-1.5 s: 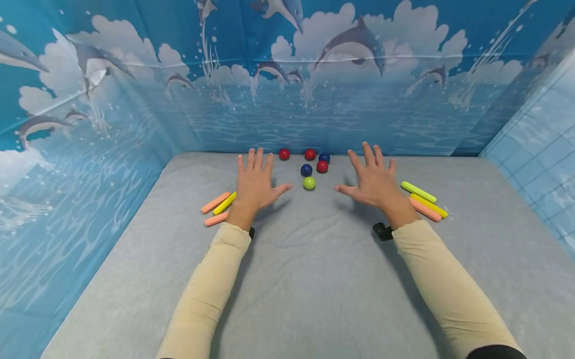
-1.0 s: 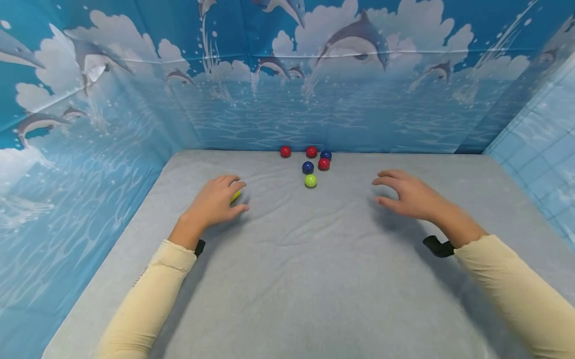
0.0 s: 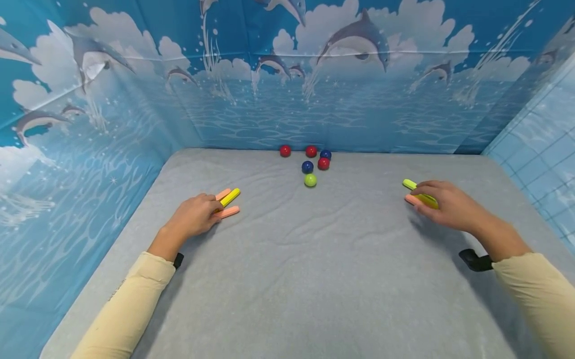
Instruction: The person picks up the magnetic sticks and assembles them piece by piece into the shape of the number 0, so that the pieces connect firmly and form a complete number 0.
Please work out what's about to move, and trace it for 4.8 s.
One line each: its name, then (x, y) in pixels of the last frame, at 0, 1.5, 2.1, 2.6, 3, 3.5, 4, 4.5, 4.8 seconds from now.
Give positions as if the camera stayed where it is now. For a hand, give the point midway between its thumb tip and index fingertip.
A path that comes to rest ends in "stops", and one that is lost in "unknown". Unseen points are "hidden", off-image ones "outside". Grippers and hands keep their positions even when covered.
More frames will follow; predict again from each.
peach magnetic stick: (226, 213) (265, 195) (291, 192) (306, 193) stops
left hand: (232, 216) (271, 194) (298, 192) (312, 192) (318, 194) (313, 195) stops
right hand: (420, 201) (400, 197) (384, 193) (378, 193) (375, 194) (370, 191) (352, 181) (325, 179) (324, 178)

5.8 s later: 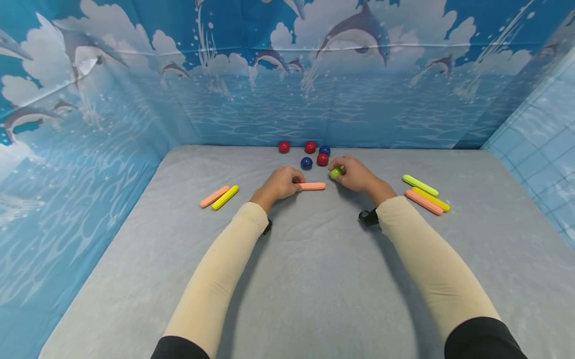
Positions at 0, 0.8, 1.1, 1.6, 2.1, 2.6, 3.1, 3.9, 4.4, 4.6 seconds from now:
peach magnetic stick: (311, 186) (312, 183) (311, 181) (309, 180) (310, 178) (314, 178) stops
left hand: (313, 187) (313, 183) (312, 181) (311, 179) (311, 179) (315, 178) (315, 176) (311, 164) (307, 165) (306, 166)

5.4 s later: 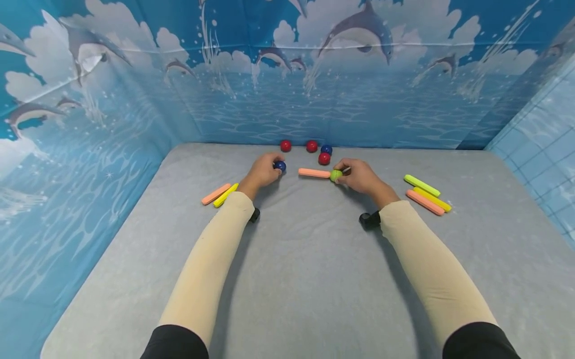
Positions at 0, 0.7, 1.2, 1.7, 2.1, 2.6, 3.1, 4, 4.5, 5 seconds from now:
blue magnetic ball: (280, 167) (276, 168) (281, 171) (288, 174) stops
left hand: (291, 166) (287, 166) (292, 170) (299, 174) (301, 174) (302, 174) (301, 174) (267, 163) (236, 181) (235, 190)

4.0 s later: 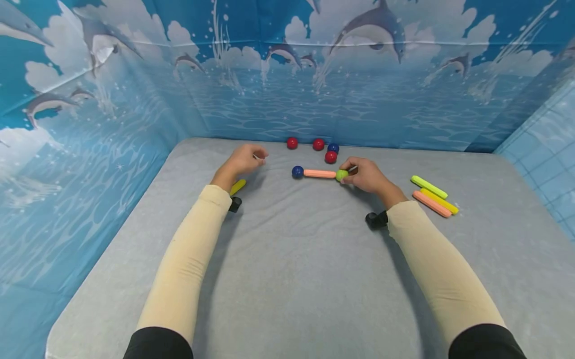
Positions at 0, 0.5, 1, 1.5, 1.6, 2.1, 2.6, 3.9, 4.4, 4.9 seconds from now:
peach magnetic stick: (222, 189) (222, 189) (222, 189) (221, 190) (220, 189) (234, 183) (267, 195) (291, 186) (294, 188) (295, 189)
left hand: (275, 160) (243, 177) (242, 186) (242, 184) (241, 183) (251, 174) (286, 183) (303, 174) (305, 176) (307, 178)

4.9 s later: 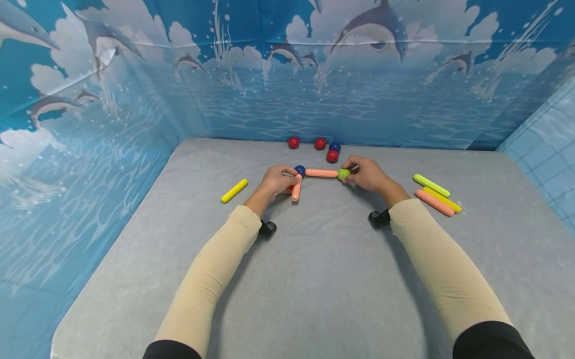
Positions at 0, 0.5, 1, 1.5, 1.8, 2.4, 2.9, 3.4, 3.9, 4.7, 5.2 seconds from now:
left hand: (308, 178) (309, 178) (300, 174) (309, 169) stops
right hand: (352, 175) (353, 176) (353, 176) (352, 176) (352, 176) (352, 174) (347, 167) (344, 153) (345, 156) (347, 157) (348, 148)

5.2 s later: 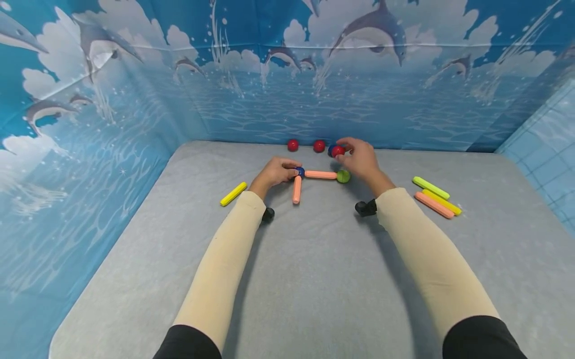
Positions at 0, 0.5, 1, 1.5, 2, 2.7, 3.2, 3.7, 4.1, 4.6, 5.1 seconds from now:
red magnetic ball: (338, 153) (331, 169) (302, 209) (302, 212) (299, 212) (297, 210) stops
left hand: (309, 169) (308, 169) (308, 169) (308, 169) (308, 169) (308, 169) (308, 169) (309, 168) (309, 167) (295, 167) (269, 183)
right hand: (347, 151) (337, 171) (309, 210) (309, 213) (308, 212) (308, 211) (308, 211) (306, 209) (307, 209) (326, 208) (354, 212)

